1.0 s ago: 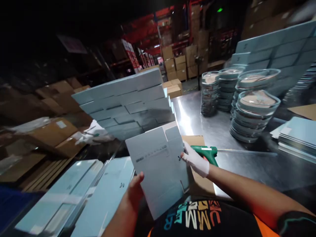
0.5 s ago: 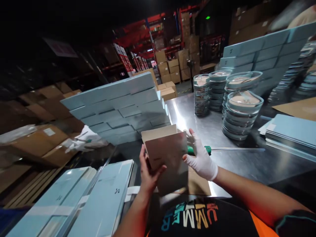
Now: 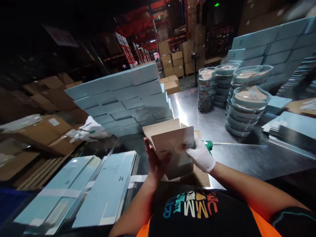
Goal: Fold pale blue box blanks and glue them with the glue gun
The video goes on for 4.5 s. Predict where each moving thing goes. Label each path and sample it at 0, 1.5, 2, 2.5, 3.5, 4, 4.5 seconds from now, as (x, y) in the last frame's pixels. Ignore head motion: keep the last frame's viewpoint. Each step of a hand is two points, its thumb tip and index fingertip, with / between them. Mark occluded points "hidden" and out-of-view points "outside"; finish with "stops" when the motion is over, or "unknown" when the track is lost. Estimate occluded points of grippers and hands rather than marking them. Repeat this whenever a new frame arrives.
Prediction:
pale blue cardboard box: (172, 150) (164, 156) (165, 153) (172, 157) (179, 165) (164, 129) (179, 150)
green glue gun: (207, 145) hidden hidden (201, 149) (207, 145) stops
oval glass dish: (251, 98) (251, 98) (251, 98) (251, 98) (251, 98) (249, 100) (209, 131)
left hand: (170, 155)/(143, 140) (159, 152)/(153, 144) (163, 153)/(156, 144) (157, 150)/(155, 142) (177, 166)/(176, 152) (151, 148)/(132, 132) (174, 159)/(161, 147)

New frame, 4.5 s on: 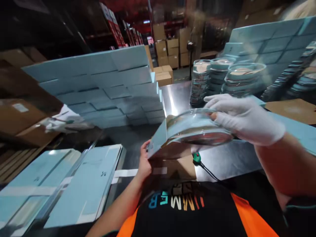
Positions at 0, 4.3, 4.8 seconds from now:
pale blue cardboard box: (168, 145) (154, 153) (155, 157)
green glue gun: (197, 159) (183, 146) (175, 141)
left hand: (161, 154)/(149, 141) (142, 150)/(140, 142) (150, 159)/(148, 151)
right hand: (203, 118)/(204, 120) (181, 135)/(183, 136) (168, 153)/(165, 147)

